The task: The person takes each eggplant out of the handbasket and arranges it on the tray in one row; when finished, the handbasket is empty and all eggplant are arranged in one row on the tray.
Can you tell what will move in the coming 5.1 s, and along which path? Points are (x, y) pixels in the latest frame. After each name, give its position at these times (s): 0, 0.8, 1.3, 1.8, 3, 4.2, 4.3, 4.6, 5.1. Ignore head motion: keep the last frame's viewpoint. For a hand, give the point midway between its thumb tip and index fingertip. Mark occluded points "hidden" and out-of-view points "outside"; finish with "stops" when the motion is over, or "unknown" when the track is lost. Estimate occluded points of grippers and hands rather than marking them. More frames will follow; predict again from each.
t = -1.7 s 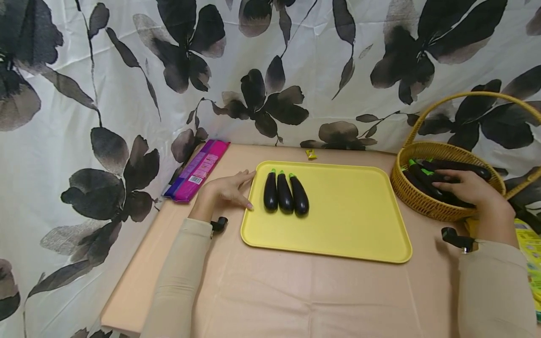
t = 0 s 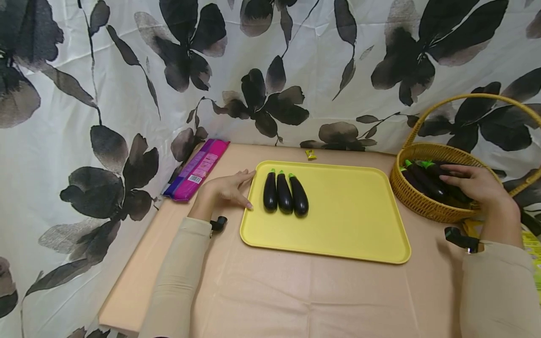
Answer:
dark eggplant with green stem: (445, 177) (425, 162) (396, 164) (368, 173) (336, 187) (324, 194) (322, 194) (319, 195) (317, 196)
right hand: (445, 168) (422, 155) (394, 155) (361, 162) (326, 181) (315, 191) stops

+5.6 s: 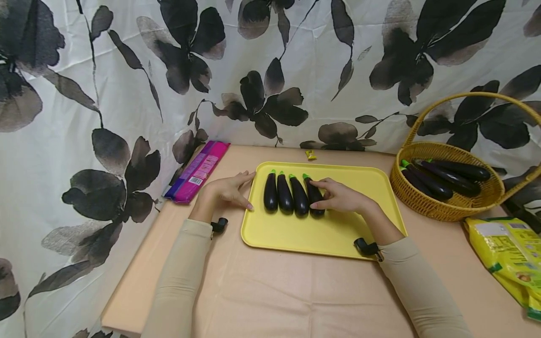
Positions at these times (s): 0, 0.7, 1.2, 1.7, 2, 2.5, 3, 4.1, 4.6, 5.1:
dark eggplant with green stem: (429, 181) (429, 181) (429, 181) (429, 181) (429, 181) (424, 178) (425, 179) (419, 187) (418, 184) (417, 176)
right hand: (310, 193) (335, 168) (384, 150) (408, 150) (415, 157) (413, 164) (414, 166) (413, 176) (414, 174) (416, 167)

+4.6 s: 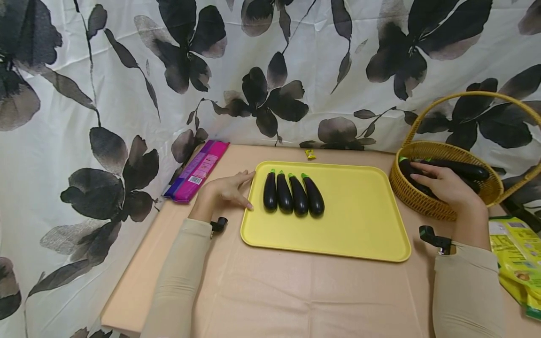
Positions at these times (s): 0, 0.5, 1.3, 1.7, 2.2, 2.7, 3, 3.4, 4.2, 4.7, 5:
dark eggplant with green stem: (419, 175) (417, 167) (391, 162) (372, 166) (353, 174) (338, 184) (335, 189) (333, 192) (331, 194) stops
right hand: (413, 166) (414, 159) (387, 155) (367, 161) (348, 168) (331, 180) (326, 186) (325, 190) (326, 189) (327, 190) (336, 178)

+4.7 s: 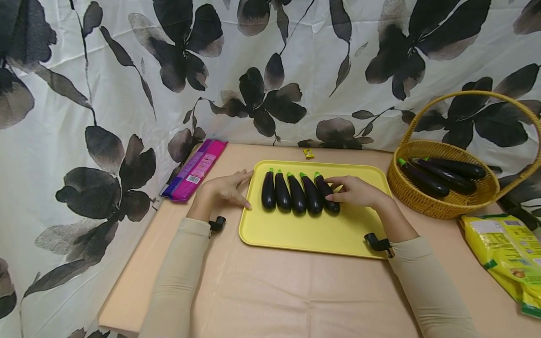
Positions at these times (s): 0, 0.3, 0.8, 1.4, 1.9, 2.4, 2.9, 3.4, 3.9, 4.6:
dark eggplant with green stem: (425, 179) (425, 179) (425, 179) (425, 179) (425, 179) (425, 179) (424, 179) (423, 179) (426, 172) (405, 164)
right hand: (325, 189) (333, 177) (370, 152) (401, 146) (411, 151) (416, 161) (417, 170) (415, 172) (420, 162) (401, 156)

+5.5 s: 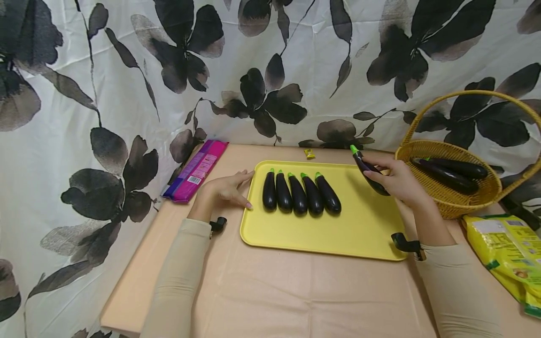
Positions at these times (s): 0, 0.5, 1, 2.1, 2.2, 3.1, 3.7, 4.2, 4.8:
dark eggplant with green stem: (371, 173) (357, 181) (351, 189) (346, 192) stops
right hand: (364, 165) (349, 174) (342, 183) (338, 186) (338, 186) (347, 174) (375, 155) (404, 147) (422, 151)

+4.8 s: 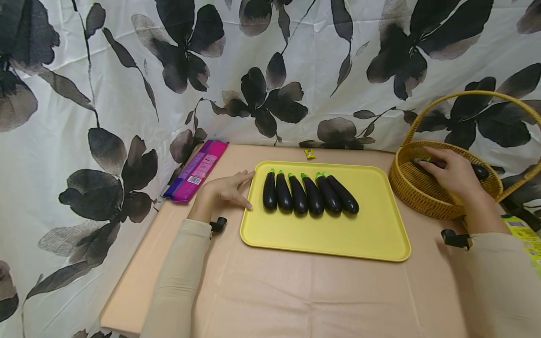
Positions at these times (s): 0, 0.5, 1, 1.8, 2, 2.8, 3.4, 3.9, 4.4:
long eggplant with dull stem: (438, 170) (438, 170) (444, 170) (440, 179) (441, 180) (440, 180) (446, 155) (416, 172) (387, 192)
right hand: (423, 152) (429, 157) (432, 161) (431, 170) (429, 171) (425, 168) (436, 147) (415, 149) (392, 154)

